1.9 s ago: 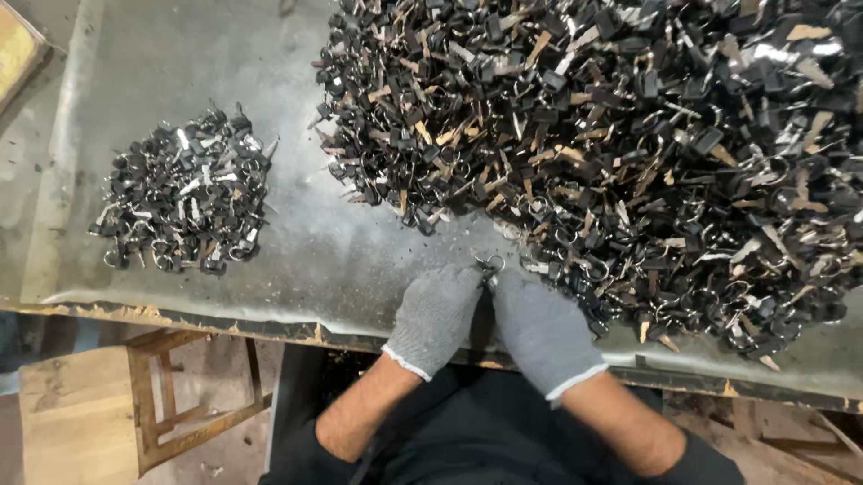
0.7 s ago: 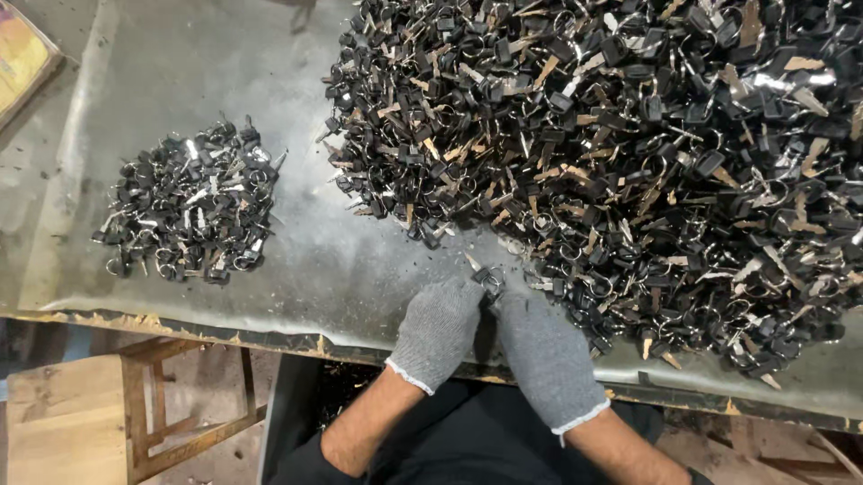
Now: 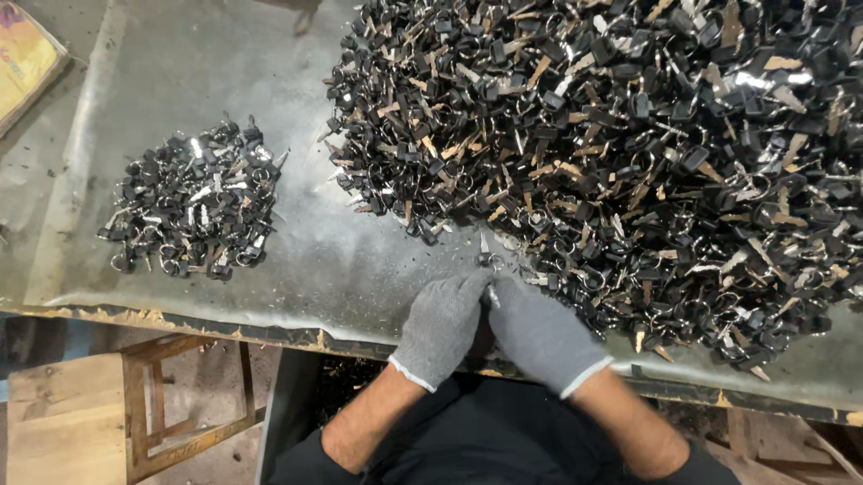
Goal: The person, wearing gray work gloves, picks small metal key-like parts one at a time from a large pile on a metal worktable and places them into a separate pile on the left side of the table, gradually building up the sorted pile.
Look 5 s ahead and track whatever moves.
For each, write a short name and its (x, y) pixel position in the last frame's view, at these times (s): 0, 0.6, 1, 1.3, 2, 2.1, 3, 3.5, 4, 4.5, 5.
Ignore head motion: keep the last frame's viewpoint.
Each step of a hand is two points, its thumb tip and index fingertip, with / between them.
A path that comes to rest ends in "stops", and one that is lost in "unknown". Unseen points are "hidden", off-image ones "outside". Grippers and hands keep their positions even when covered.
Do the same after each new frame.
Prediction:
small metal hand tool: (492, 292) (493, 302) (499, 295) (504, 294) (513, 295) (512, 298) (499, 298) (493, 289) (506, 299) (491, 293) (499, 303)
black-headed keys on ring: (489, 261) (490, 288) (494, 285) (490, 285) hidden hidden hidden hidden hidden hidden hidden
black-headed keys on ring: (429, 233) (429, 233) (429, 233) (429, 233) (500, 282) (492, 284) (474, 268) (485, 276) (488, 283) stops
left hand: (470, 297)/(481, 274) (476, 312)/(471, 302) (477, 308)/(470, 306) (476, 301)/(462, 304) (479, 288)/(484, 273) (476, 292)/(473, 258) (475, 299)/(472, 287) (468, 292)/(469, 288) (472, 303)/(477, 276) (465, 300)/(473, 280) (470, 302)/(471, 291)
right hand: (497, 309)/(506, 294) (508, 314)/(515, 306) (508, 310)/(519, 301) (507, 319)/(523, 309) (506, 314)/(522, 298) (508, 317)/(523, 302) (498, 311)/(509, 294) (512, 304)/(510, 286) (500, 309)/(506, 295) (500, 311)/(504, 291) (503, 312)/(513, 288)

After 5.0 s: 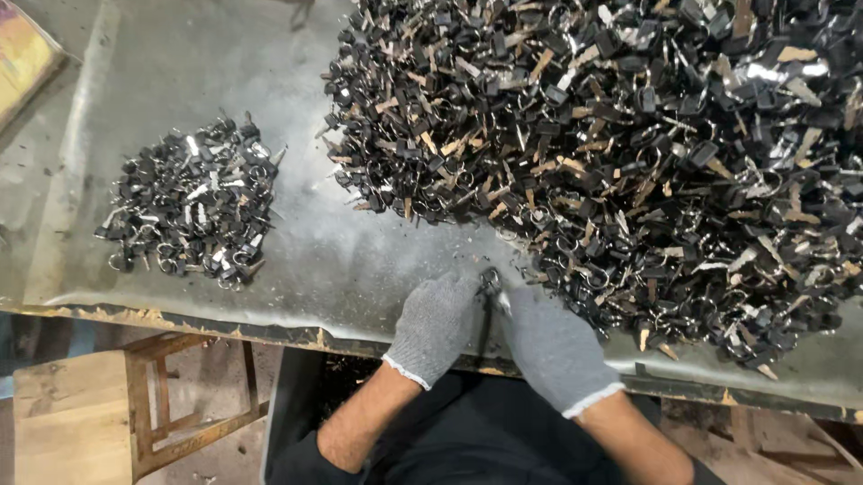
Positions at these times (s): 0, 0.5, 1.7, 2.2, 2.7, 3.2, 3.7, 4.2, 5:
small metal hand tool: (502, 300) (494, 291) (499, 298) (480, 319) (503, 294) (489, 288) (494, 284) (488, 292) (501, 291)
black-headed keys on ring: hidden hidden hidden (476, 273) (492, 266) (491, 265) (479, 268) (485, 260) (489, 277)
left hand: (472, 300)/(473, 289) (473, 304)/(475, 281) (476, 306)/(467, 307) (463, 281)/(478, 255) (476, 291)/(476, 271) (472, 289)/(472, 280) (473, 292)/(474, 283) (465, 296)/(486, 266) (477, 303)/(472, 302)
right hand: (505, 309)/(515, 286) (499, 311)/(507, 286) (504, 311)/(516, 302) (488, 340)/(493, 302) (504, 309)/(511, 287) (502, 304)/(512, 293) (495, 305)/(506, 290) (508, 309)/(516, 293) (500, 315)/(510, 294)

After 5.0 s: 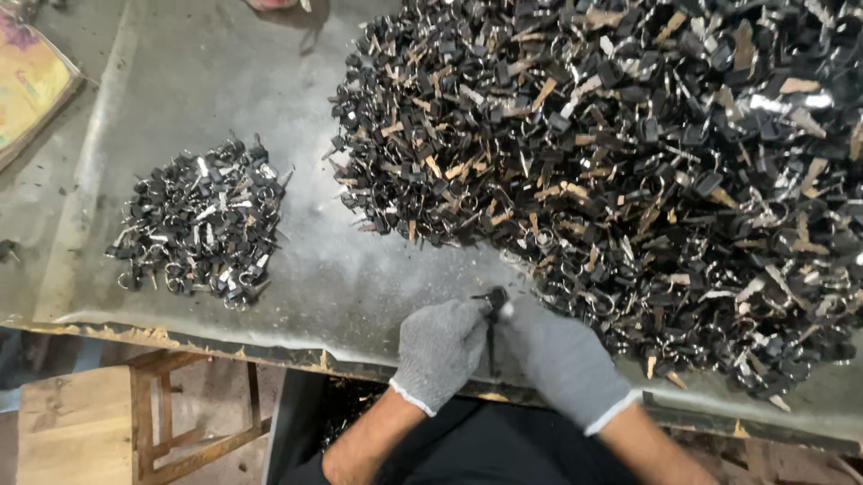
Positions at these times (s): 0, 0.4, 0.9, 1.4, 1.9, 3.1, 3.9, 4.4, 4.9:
small metal hand tool: (506, 311) (503, 309) (516, 309) (516, 308) (512, 322) (499, 301) (489, 301) (495, 309) (510, 309)
black-headed keys on ring: (494, 298) (363, 269) hidden hidden hidden hidden hidden hidden hidden
black-headed keys on ring: hidden hidden (508, 293) (483, 284) (485, 285) (496, 282) (484, 278) (494, 295) (483, 297)
left hand: (481, 324)/(476, 323) (421, 279)/(423, 272) (490, 310)/(504, 291) (477, 305)/(472, 273) (483, 309)/(474, 281) (479, 308)/(481, 292) (471, 309)/(480, 284) (476, 319)/(476, 308) (478, 325)/(467, 317)
right hand: (504, 336)/(515, 315) (513, 330)/(521, 313) (511, 325)/(530, 307) (512, 329)/(529, 309) (511, 336)/(527, 324) (513, 316)/(525, 295) (491, 317)/(500, 302) (511, 326)/(520, 313) (510, 330)/(522, 300)

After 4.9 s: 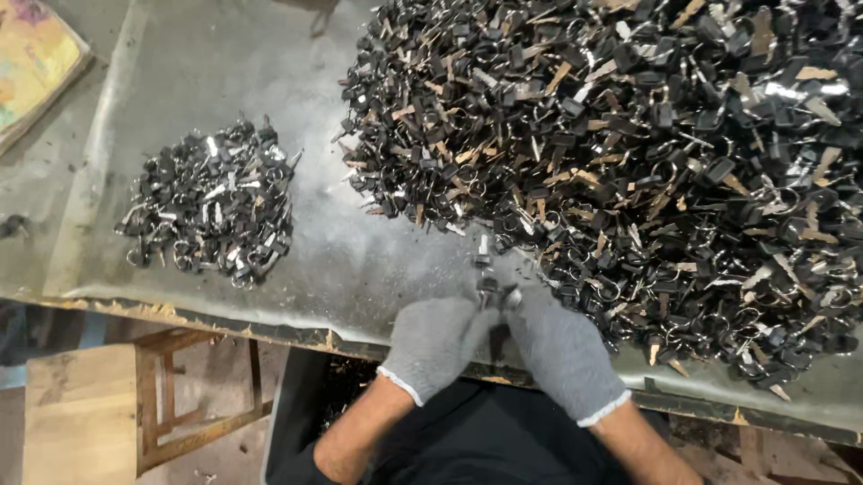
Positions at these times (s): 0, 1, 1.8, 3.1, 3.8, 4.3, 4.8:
small metal hand tool: (512, 298) (494, 288) (486, 301) (509, 299) (511, 303) stops
black-headed keys on ring: hidden (494, 274) (488, 268) (370, 254) hidden hidden hidden
left hand: (481, 312)/(470, 304) (474, 294)/(480, 273) (467, 297)/(477, 261) (451, 274)/(441, 269) (488, 289)/(519, 261) (499, 277)/(500, 258) (479, 299)/(485, 271)
right hand: (512, 318)/(525, 289) (503, 308)/(510, 293) (507, 311)/(506, 280) (510, 319)/(521, 303) (510, 327)/(520, 285) (516, 324)/(526, 296) (515, 329)/(534, 296)

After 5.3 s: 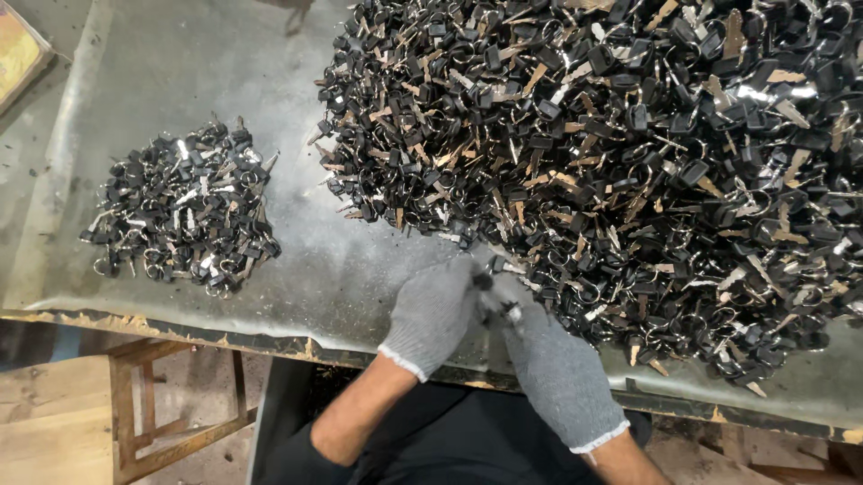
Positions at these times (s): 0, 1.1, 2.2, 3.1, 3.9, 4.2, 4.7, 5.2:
small metal hand tool: (512, 313) (486, 294) (481, 295) (475, 289) (485, 304) (477, 308) (487, 297) (497, 297)
left hand: (475, 288)/(473, 274) (460, 309)/(466, 283) (458, 306)/(466, 286) (454, 303)/(463, 281) (455, 304)/(452, 293) (458, 316)/(451, 313) (467, 317)/(450, 330) (460, 288)/(476, 263)
right hand: (512, 337)/(528, 316) (484, 315)/(494, 292) (489, 324)/(494, 311) (482, 305)/(491, 289) (497, 324)/(501, 293) (500, 325)/(500, 305) (487, 324)/(499, 295) (472, 357)/(481, 342)

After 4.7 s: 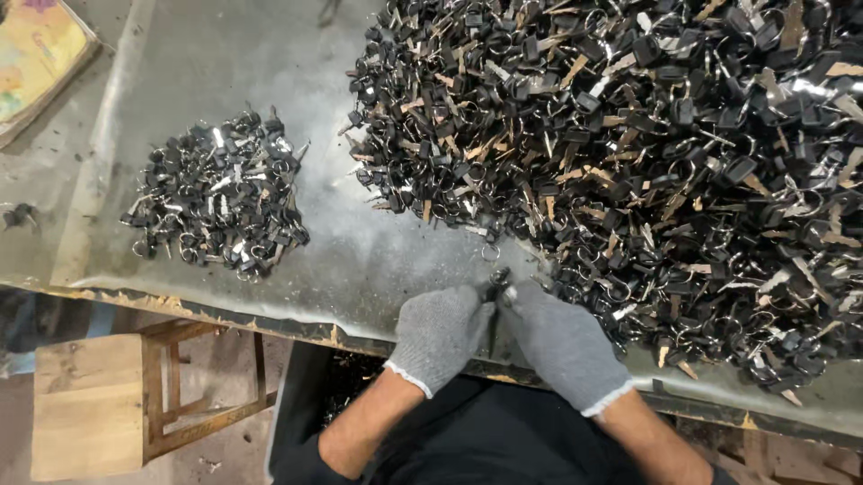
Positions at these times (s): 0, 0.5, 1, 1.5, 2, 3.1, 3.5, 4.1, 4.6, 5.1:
small metal hand tool: (508, 294) (518, 294) (528, 294) (508, 290) (502, 283) (502, 301) (507, 292) (518, 309) (514, 304) (506, 287)
black-headed keys on ring: hidden hidden (486, 233) (486, 233) (486, 233) (486, 233) (486, 233) (496, 263) (493, 285) (496, 279)
left hand: (488, 313)/(470, 324) (482, 283)/(498, 259) (498, 290)/(502, 270) (488, 298)/(485, 289) (486, 293)/(486, 285) (483, 309)/(476, 308) (484, 301)/(475, 305) (491, 272)/(486, 240) (483, 294)/(484, 270) (482, 290)/(485, 279)
right hand: (508, 321)/(521, 292) (491, 353)/(500, 338) (523, 323)/(543, 317) (510, 309)/(522, 298) (514, 300)/(524, 291) (517, 319)/(526, 302) (518, 310)/(530, 300) (522, 332)/(527, 294) (515, 321)/(526, 302) (522, 302)/(525, 289)

